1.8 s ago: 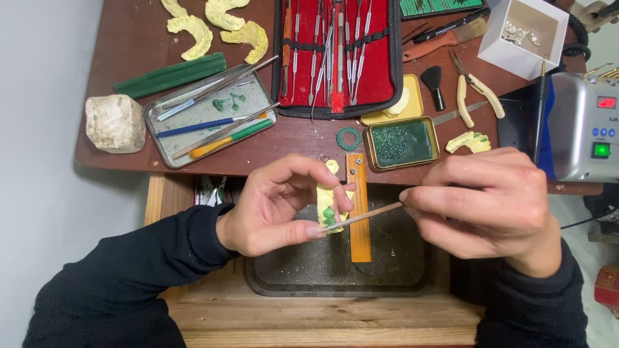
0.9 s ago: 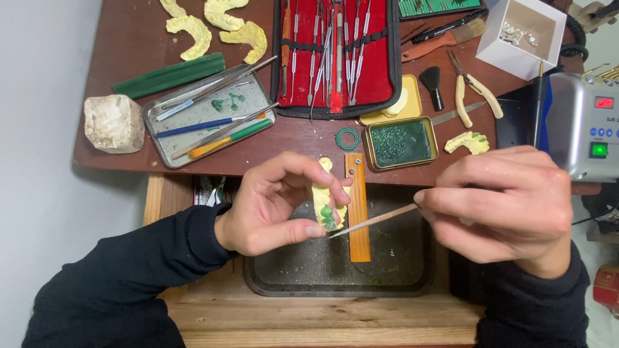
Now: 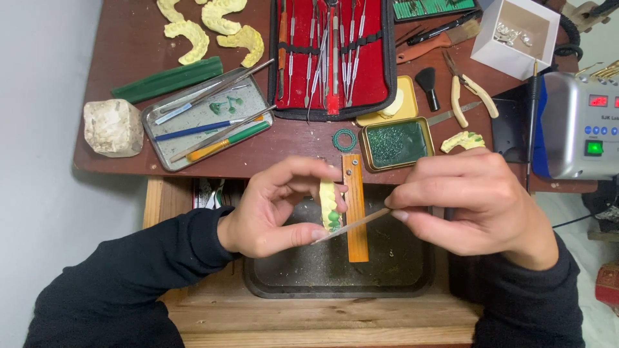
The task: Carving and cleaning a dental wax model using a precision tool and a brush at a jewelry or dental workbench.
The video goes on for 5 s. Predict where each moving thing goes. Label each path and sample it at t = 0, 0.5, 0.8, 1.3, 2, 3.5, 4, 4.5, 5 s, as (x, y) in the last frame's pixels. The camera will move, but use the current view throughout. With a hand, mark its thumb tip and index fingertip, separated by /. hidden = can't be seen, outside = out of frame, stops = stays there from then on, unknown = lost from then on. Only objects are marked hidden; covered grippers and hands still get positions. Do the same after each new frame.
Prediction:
yellow dental model with green wax teeth: (330, 203) (326, 192) (327, 192) (332, 190) (322, 185) (331, 207) (335, 218) (343, 230) (344, 225)
slim metal file: (377, 215) (422, 118) (411, 126) (418, 122) stops
small black dusting brush: (427, 88) (427, 88) (427, 88) (427, 88) (360, 193) (447, 88) (437, 96) (435, 97) (440, 100)
left hand: (326, 232)/(333, 171) (330, 226)/(329, 159) (332, 226)/(329, 165) (334, 217)/(330, 163) (336, 214)/(318, 171) (334, 230)/(319, 206) (331, 238)/(317, 212) (328, 249)/(309, 224) (326, 245)/(309, 221)
right hand: (402, 202)/(397, 200) (416, 118)/(416, 111) (409, 131)/(408, 119) (463, 92)/(468, 85) (376, 214)/(376, 201) (457, 99)/(463, 97) (446, 105)/(454, 105) (444, 104)/(452, 104) (404, 158)/(412, 144)

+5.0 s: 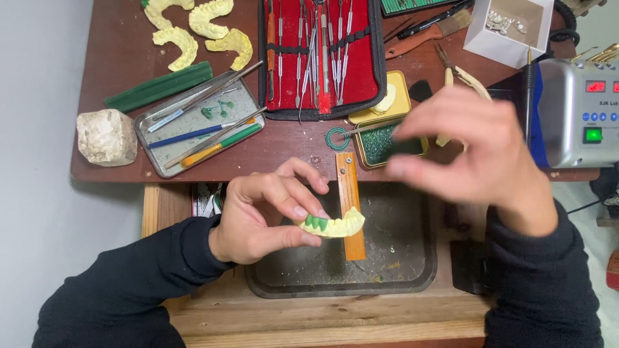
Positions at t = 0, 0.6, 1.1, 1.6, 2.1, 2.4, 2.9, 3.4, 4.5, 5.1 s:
yellow dental model with green wax teeth: (334, 225) (342, 253) (338, 257) (333, 252) (333, 237) (352, 192) (342, 210) (339, 223) (340, 230) (338, 229)
left hand: (317, 245)/(297, 223) (322, 259)/(313, 229) (321, 260)/(317, 231) (320, 252)/(317, 228) (320, 240)/(312, 225) (325, 214)/(306, 201) (312, 216)/(318, 218) (311, 228)/(306, 241) stops
right hand: (394, 155)/(401, 141) (343, 273)/(345, 238) (340, 280)/(345, 246) (341, 268)/(341, 244) (351, 244)/(343, 231) (374, 195)/(360, 190) (362, 211)/(356, 207) (361, 221)/(370, 238) (365, 232)/(362, 238) (372, 225)/(358, 223)

